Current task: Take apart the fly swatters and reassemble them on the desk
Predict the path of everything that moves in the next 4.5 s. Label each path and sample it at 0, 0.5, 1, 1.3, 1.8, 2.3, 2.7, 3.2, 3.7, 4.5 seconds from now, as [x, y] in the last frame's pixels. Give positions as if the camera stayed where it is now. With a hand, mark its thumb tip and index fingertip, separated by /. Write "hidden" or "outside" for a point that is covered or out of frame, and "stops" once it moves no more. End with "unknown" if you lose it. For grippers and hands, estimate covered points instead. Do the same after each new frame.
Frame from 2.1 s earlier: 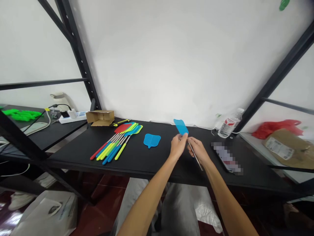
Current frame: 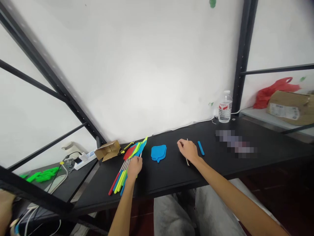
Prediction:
metal swatter rod: [187, 159] [189, 159] [182, 159] [178, 158] [171, 158] stops
yellow swatter head: [145, 142] [147, 142] [150, 141] [152, 141] [166, 128] [175, 125] [191, 119] [177, 135] [168, 141] [151, 153]
yellow swatter handle: hidden hidden hidden [149, 180] [161, 174] [177, 166] [184, 149] [186, 149] stops
metal swatter rod: [141, 154] [145, 153] [149, 153] [151, 153] [166, 142] [178, 140] [201, 143] [205, 162] [191, 169] [177, 162]
right hand: [179, 142]/[178, 145] [185, 144]/[185, 146] [179, 148]/[178, 149] [176, 149]/[174, 148] [166, 142]/[164, 147] [178, 132]/[179, 140] [196, 129]/[196, 131] [189, 143]/[193, 149] [175, 150]/[177, 157] [171, 147]/[174, 147]

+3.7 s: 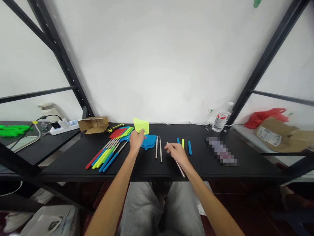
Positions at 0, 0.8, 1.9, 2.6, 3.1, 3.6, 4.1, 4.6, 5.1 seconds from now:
yellow swatter head: [168, 132] [155, 136] stops
metal swatter rod: [178, 163] [165, 154] hidden [184, 150] stops
blue swatter head: [135, 135] [135, 135] [162, 118] [201, 119] [182, 125] [140, 121] [146, 138] stops
metal swatter rod: [122, 147] [124, 145] [154, 138] [203, 146] [194, 158] [179, 163] [169, 155] stops
right hand: [167, 143]/[167, 150] [162, 138]/[165, 139] [153, 135]/[151, 137] [202, 131]/[199, 133] [188, 140]/[184, 141] [171, 143]/[169, 148] [164, 141]/[166, 142] stops

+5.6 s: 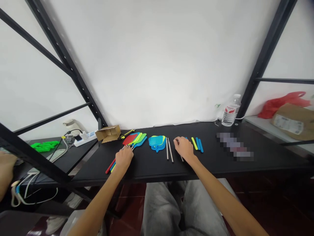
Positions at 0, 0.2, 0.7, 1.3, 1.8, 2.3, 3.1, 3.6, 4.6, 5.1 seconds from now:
metal swatter rod: [182, 157] [182, 159] [185, 154] [188, 147] stops
blue swatter head: [141, 142] [140, 141] [144, 139] [180, 118] [194, 123] [207, 118] [216, 125] [198, 126] [154, 141] [154, 141]
blue swatter handle: hidden hidden hidden hidden [186, 169] [188, 177] hidden hidden [205, 145] [205, 145]
metal swatter rod: hidden hidden [135, 147] [176, 138] [190, 141] [200, 142] [225, 156] [212, 158] [180, 158] [185, 156]
left hand: [130, 151]/[128, 152] [133, 152]/[129, 154] [132, 150]/[130, 153] [177, 147]/[175, 138] [191, 146]/[183, 139] [195, 154]/[191, 151] [207, 138]/[208, 137] [200, 129]/[200, 136] [138, 148]/[133, 148] [133, 150]/[130, 152]
right hand: [175, 140]/[175, 141] [175, 141]/[174, 142] [176, 139]/[174, 141] [173, 134]/[170, 139] [190, 131]/[186, 139] [206, 123]/[202, 135] [216, 136]/[214, 137] [202, 135]/[200, 142] [174, 140]/[175, 141] [169, 138]/[169, 141]

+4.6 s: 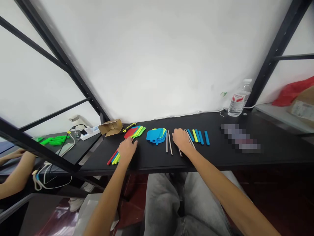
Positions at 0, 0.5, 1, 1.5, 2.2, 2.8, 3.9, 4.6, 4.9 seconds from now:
metal swatter rod: [180, 151] [183, 149] [190, 145] [190, 145] [190, 145] hidden hidden hidden hidden
green swatter head: [140, 131] [140, 126] [169, 116] [199, 109] [225, 113] [169, 124] [151, 131] stops
green swatter handle: hidden hidden hidden [178, 161] [200, 147] [214, 139] stops
metal swatter rod: [132, 139] [133, 138] [165, 133] [188, 134] [235, 146] [191, 164] [185, 153] [186, 141] [186, 141]
yellow swatter head: hidden hidden [139, 131] [139, 131] [139, 131] [139, 131] [137, 133] [170, 113] [225, 96]
metal swatter rod: hidden hidden [128, 142] [128, 142] [128, 142] [128, 142] [130, 143] [168, 132] [209, 123]
right hand: [173, 133]/[175, 134] [167, 131]/[168, 134] [163, 130]/[164, 136] [197, 115]/[194, 125] [228, 130]/[226, 129] [179, 138]/[180, 147] [173, 133]/[177, 133] [169, 127]/[167, 137] [215, 108]/[210, 120]

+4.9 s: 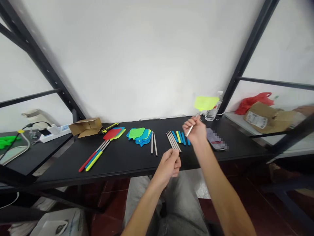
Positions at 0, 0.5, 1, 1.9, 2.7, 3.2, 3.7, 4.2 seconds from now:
yellow swatter head: [206, 103] [208, 113] [174, 121] hidden [136, 133] stops
metal swatter rod: [192, 126] [210, 141] [190, 155] [166, 148] [165, 153] [171, 144] stops
yellow swatter head: [122, 133] [122, 133] [122, 133] [122, 133] [122, 133] [126, 128] [176, 118] [206, 110]
yellow swatter handle: [94, 161] [94, 161] [94, 161] [94, 161] hidden hidden [165, 149] [190, 137]
metal swatter rod: [105, 146] [105, 146] [105, 146] [105, 146] [109, 145] [118, 142] [169, 135] [210, 141]
left hand: [180, 145]/[178, 154] [196, 133]/[193, 132] [181, 128]/[182, 132] unknown
right hand: [198, 112]/[193, 123] [206, 130]/[203, 136] [181, 134]/[179, 141] [160, 138]/[162, 144] [157, 135]/[159, 136] [147, 137]/[147, 142] [169, 132]/[167, 138] [206, 128]/[204, 130]

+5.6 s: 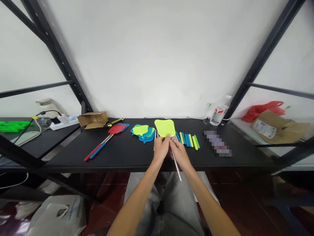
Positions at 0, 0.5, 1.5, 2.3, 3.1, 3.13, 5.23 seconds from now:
yellow swatter head: [165, 128] [133, 118] [140, 128] [140, 128] [140, 128] [140, 128] hidden
metal swatter rod: [176, 163] [157, 169] [169, 154] hidden [169, 138] [169, 138] hidden
red swatter head: [117, 128] [117, 128] [117, 128] [179, 113] [207, 113] [206, 114] [140, 124]
red swatter handle: [93, 152] [93, 152] hidden [162, 145] [184, 140] stops
metal swatter rod: [106, 139] [106, 139] [105, 140] [168, 133] [205, 141] [206, 142] [167, 151]
left hand: [170, 134]/[172, 139] [139, 125]/[143, 130] [103, 145]/[99, 148] [168, 144]/[167, 152] [188, 141]/[187, 145] [189, 139]/[187, 142] [141, 125]/[136, 127]
right hand: [169, 140]/[170, 148] [155, 143]/[158, 153] [160, 135]/[163, 136] [166, 134]/[163, 140] [206, 130]/[202, 135] [205, 132]/[201, 136] [159, 136]/[160, 142]

